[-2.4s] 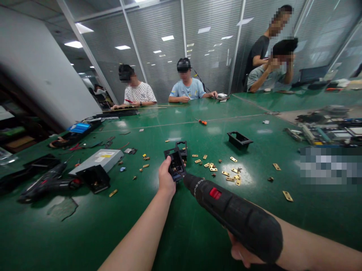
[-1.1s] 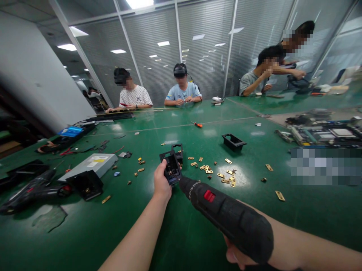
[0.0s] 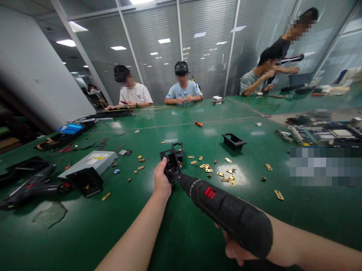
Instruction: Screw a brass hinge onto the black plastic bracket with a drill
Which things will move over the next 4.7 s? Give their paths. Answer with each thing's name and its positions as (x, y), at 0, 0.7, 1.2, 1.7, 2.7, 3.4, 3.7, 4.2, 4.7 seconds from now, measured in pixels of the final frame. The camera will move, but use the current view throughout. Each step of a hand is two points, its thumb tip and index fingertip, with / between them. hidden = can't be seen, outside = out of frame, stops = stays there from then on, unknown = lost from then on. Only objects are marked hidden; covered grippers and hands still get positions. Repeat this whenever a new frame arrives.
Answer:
right hand: outside/(224, 245) outside/(222, 245) outside/(230, 253) unknown

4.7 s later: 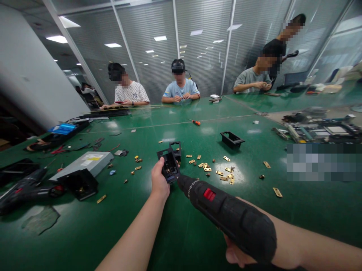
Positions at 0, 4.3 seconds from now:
black cordless drill with red switch: (226, 213) (224, 223)
right hand: outside/(221, 242) (203, 244)/(203, 230)

